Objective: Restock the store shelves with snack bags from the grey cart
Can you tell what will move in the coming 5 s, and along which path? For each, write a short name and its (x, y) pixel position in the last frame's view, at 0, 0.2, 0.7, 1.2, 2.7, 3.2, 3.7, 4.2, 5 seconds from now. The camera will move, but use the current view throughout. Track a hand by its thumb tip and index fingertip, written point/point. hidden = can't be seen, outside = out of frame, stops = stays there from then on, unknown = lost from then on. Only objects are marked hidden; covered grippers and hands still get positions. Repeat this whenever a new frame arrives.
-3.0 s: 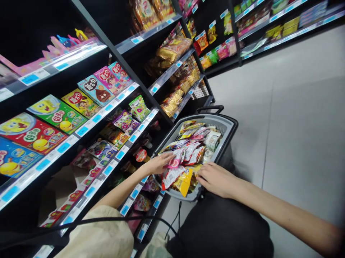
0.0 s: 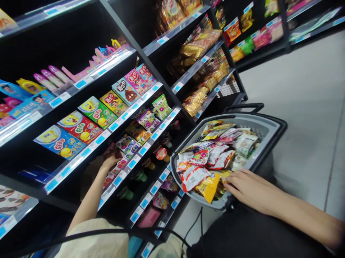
yellow QQ candy bag: hidden hidden hidden hidden (261, 151) (219, 145) (220, 146) (241, 143) (240, 141)
left hand: (121, 158)/(119, 153) (116, 155)/(116, 153) (179, 146)/(179, 143) (228, 130)/(225, 125) (250, 143)/(248, 142) (235, 144)/(233, 144) (235, 144)/(234, 145) (230, 135)/(230, 138) (223, 136)/(228, 136)
right hand: (224, 182)/(227, 188) (225, 182)/(228, 188) (223, 184)/(227, 186) (223, 185)/(228, 187) (288, 155)/(258, 158) (252, 170)/(241, 159) (250, 170)/(240, 169) (248, 163)/(243, 164) (251, 157)/(256, 173)

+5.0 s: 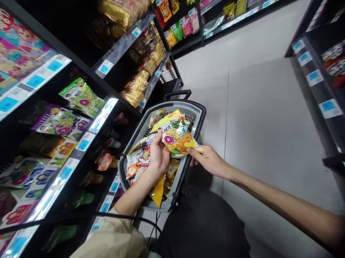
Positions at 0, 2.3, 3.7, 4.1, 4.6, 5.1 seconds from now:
yellow QQ candy bag: (175, 133) (25, 144) (31, 144) (46, 145) (29, 149) (29, 149)
left hand: (162, 131)/(166, 129) (32, 144)/(8, 141) (63, 149)/(64, 141) (48, 140)/(48, 136) (134, 157)/(133, 149) (131, 134)/(134, 132)
right hand: (184, 150)/(189, 161) (180, 165)/(178, 165) (180, 165)/(179, 166) (180, 164)/(180, 166) (179, 164)/(180, 166) (177, 165)/(175, 153)

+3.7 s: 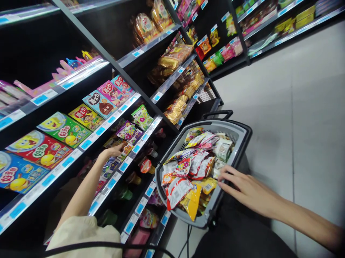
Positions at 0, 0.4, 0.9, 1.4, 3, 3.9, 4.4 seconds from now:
yellow QQ candy bag: (179, 156) (179, 156) (177, 157) (179, 153) (197, 172) (208, 154) (216, 152)
left hand: (126, 149)/(127, 144) (121, 142)/(121, 139) (171, 166)/(171, 159) (173, 145)/(174, 144) unknown
right hand: (219, 182)/(218, 185) (219, 182)/(219, 185) (218, 181)/(219, 185) (216, 181)/(213, 170) (214, 198)/(216, 206) (217, 169)/(219, 175) (220, 171)/(230, 182)

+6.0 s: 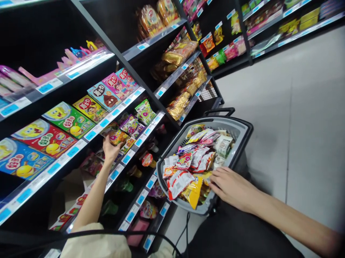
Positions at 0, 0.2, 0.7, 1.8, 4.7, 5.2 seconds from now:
yellow QQ candy bag: (116, 135) (119, 138) (117, 137) (122, 139) hidden hidden
left hand: (122, 142)/(110, 133) (125, 142)/(117, 135) (126, 141)/(127, 137) (218, 149)/(226, 149) unknown

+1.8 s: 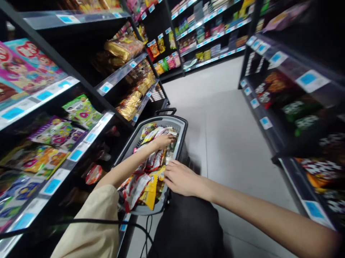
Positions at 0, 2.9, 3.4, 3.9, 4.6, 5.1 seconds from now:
cream potato snack bag: hidden outside outside outside (231, 178) (231, 178)
cream potato snack bag: (171, 138) hidden hidden (171, 157) (177, 166) (184, 166)
right hand: (163, 179)/(167, 180) outside outside (224, 158)/(222, 158) (180, 162)/(183, 173) (188, 165)/(183, 168)

